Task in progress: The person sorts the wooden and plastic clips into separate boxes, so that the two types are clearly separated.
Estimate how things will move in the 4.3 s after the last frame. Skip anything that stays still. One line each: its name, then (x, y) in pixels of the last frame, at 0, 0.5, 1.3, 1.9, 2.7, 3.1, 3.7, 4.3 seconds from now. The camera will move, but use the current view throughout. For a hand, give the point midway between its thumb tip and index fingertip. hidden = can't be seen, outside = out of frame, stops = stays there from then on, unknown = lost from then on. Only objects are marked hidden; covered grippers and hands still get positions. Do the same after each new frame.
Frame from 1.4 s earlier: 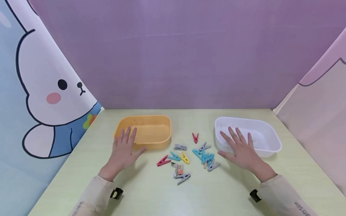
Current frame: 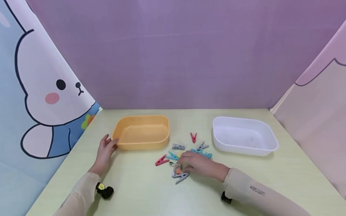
wooden clip with orange decoration: (178, 170) (178, 171) (175, 170) (176, 169) (173, 154) (171, 148) (164, 133) (159, 123)
right hand: (179, 169) (177, 169) (177, 170) (178, 169) (175, 156) (172, 149) (165, 135) (158, 124)

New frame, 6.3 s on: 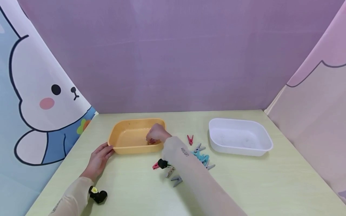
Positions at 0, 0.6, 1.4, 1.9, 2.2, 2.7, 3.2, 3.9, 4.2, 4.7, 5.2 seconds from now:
right hand: (145, 140) (144, 138) (144, 134) (145, 139) (148, 144) (157, 155) (162, 166) (168, 172) (168, 175) stops

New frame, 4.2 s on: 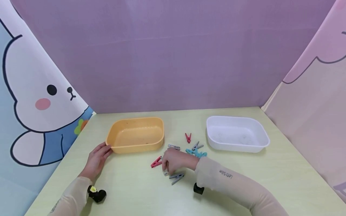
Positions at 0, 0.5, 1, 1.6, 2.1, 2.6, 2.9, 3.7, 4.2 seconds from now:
wooden clip with pale pink decoration: (166, 172) (166, 173) (166, 173) (161, 162) (160, 153) (159, 145) (157, 141) (153, 131) (150, 128)
right hand: (166, 174) (166, 175) (166, 174) (163, 163) (160, 156) (158, 147) (156, 144) (151, 134) (149, 130)

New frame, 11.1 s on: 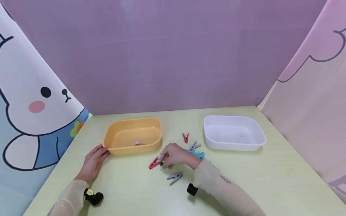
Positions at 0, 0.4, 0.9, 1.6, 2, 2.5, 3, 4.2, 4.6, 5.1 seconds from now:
wooden clip with green decoration: (163, 163) (159, 158) (153, 150) (146, 138) (142, 133) (139, 126) (137, 122) (141, 132) (141, 139) (141, 139)
right hand: (161, 166) (156, 161) (150, 154) (143, 141) (139, 136) (136, 128) (135, 123) (139, 133) (141, 134) (136, 131)

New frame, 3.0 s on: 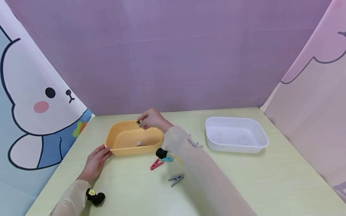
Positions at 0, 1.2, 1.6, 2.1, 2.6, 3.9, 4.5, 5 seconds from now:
wooden clip with green decoration: (139, 123) (143, 132) (143, 140) stops
right hand: (137, 124) (141, 134) (143, 135) (139, 132) (139, 129) (172, 151) (188, 162) (194, 163)

